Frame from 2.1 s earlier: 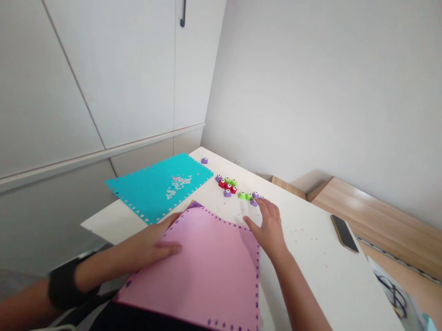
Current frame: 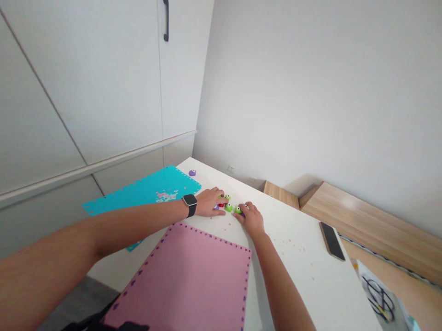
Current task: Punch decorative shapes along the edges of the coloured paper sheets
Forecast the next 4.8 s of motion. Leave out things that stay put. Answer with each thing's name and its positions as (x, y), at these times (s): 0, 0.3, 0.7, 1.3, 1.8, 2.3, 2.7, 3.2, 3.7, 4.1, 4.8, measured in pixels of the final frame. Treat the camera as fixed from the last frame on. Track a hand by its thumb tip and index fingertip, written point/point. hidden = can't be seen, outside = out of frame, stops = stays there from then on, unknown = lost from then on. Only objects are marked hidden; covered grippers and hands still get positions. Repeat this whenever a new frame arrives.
bunch of purple and green punches: (243, 210) (247, 208) (250, 207) (290, 207) (293, 215) (296, 219) (299, 223) stops
pair of green frog punches: (229, 204) (229, 204) (229, 204) (229, 204) (229, 204) (229, 204) (229, 204) (227, 205) (242, 202) (284, 215) (288, 218)
left hand: (225, 213)/(227, 204) (222, 207)/(225, 204) (223, 205)/(226, 202) (223, 203)/(223, 202) (222, 207)/(221, 203) (221, 210)/(221, 204) (220, 204)/(219, 203) (219, 203)/(218, 201) (220, 204)/(218, 202) (221, 207)/(219, 204) (222, 198)/(218, 197)
right hand: (237, 212)/(239, 207) (241, 212)/(244, 206) (242, 210)/(246, 205) (284, 207)/(288, 207) (288, 214)/(292, 213) unknown

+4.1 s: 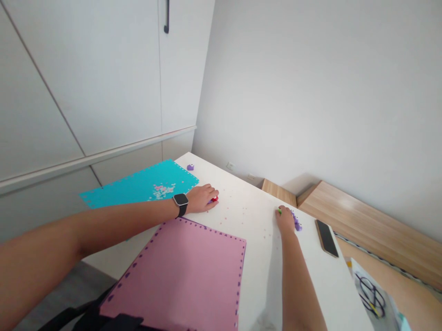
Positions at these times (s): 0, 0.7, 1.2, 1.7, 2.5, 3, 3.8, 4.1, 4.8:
red frog punch: hidden hidden (199, 198) (202, 200) (276, 209) stops
bunch of red, purple and green punches: (213, 199) (214, 191) (210, 182) (209, 182) (219, 196) (247, 192) (271, 213) (265, 212) (265, 212)
left hand: (218, 202)/(216, 199) (219, 193)/(215, 191) (217, 180)/(214, 182) (214, 179)/(212, 180) (220, 199)/(222, 195) (248, 198)/(249, 192) (270, 216)/(279, 212) (257, 197)/(268, 195) unknown
right hand: (278, 211)/(277, 207) (282, 211)/(282, 207) (203, 203)/(207, 197) (202, 204)/(203, 200) (275, 210)/(279, 208) (292, 233)/(291, 230) (289, 233)/(289, 228) (275, 225)/(276, 215) (278, 219)/(278, 217)

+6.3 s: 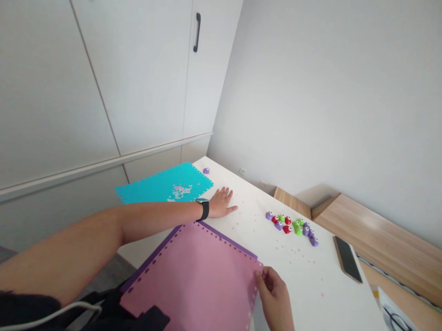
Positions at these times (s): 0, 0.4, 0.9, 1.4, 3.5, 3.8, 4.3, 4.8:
pink paper sheet: (200, 279) (200, 287) (201, 290) (199, 292) (201, 283) stops
pink paper confetti: hidden hidden hidden hidden (303, 261) (303, 265) (307, 258) (311, 269)
left hand: (237, 207)/(232, 192) (266, 223)/(263, 210) (221, 247)/(228, 223) (213, 264)/(224, 235) stops
right hand: (256, 270)/(258, 283) (258, 279)/(257, 288) (241, 217)/(246, 204) (251, 227)/(259, 217) (279, 252)/(284, 243) (246, 211)/(253, 203) (279, 250)/(285, 240) (288, 250)/(294, 243)

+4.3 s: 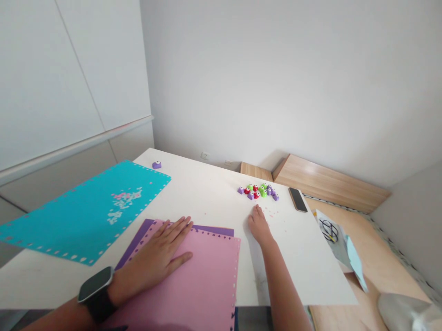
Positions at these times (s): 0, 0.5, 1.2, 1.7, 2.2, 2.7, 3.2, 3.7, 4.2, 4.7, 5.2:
pink paper confetti: (271, 214) (275, 220) (270, 222) (271, 220) (277, 222) (277, 223) (276, 222) (276, 221) (279, 240) (272, 237) (271, 236)
right hand: (251, 217)/(254, 207) (258, 214)/(261, 206) (224, 219)/(226, 203) (251, 230)/(251, 217) (229, 234)/(228, 216) (277, 223)/(275, 213) (276, 230)/(272, 222) (272, 212)/(268, 207) (301, 235)/(293, 226) (280, 225)/(274, 217) (286, 244)/(286, 234)

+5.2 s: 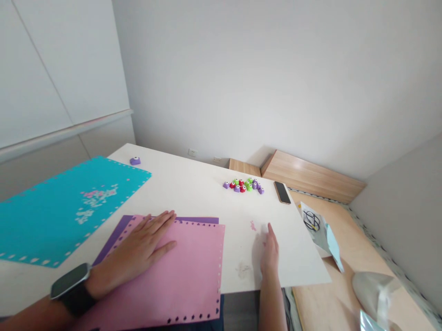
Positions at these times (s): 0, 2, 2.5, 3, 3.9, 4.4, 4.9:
pink paper confetti: (255, 228) (246, 233) (246, 233) hidden hidden hidden hidden
left hand: (172, 244)/(177, 216) (38, 197)/(9, 185) (224, 225)/(230, 216) (259, 246)/(262, 234) outside/(276, 310) (264, 316)/(285, 314) (259, 310)/(264, 302)
right hand: (267, 234)/(268, 225) (271, 238)/(266, 228) (279, 263)/(272, 260) (248, 295)/(236, 293) (250, 287)/(247, 282) (251, 275)/(248, 272) (251, 285)/(252, 277)

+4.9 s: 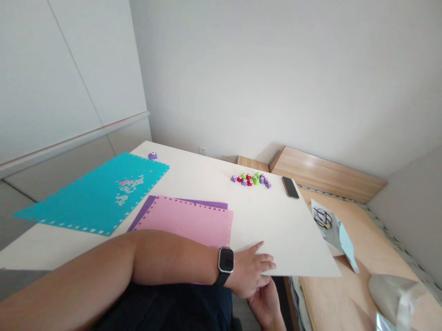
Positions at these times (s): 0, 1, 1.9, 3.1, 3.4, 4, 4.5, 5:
pink paper sheet: (186, 229) (186, 229) (186, 229) (186, 229) (171, 242) (176, 241) (177, 232) (177, 228)
pink paper confetti: hidden (230, 185) (120, 187) (122, 184) stops
left hand: (263, 291)/(269, 285) (35, 228)/(55, 213) outside (150, 215)/(160, 192) (177, 220)/(184, 195) (179, 216)/(183, 199) (179, 210)/(178, 196) (178, 194)/(177, 197)
right hand: (257, 270)/(258, 263) (225, 176)/(212, 173) (119, 157)/(125, 169) (257, 175)/(258, 178) (271, 203)/(274, 201) (252, 188)/(255, 183) stops

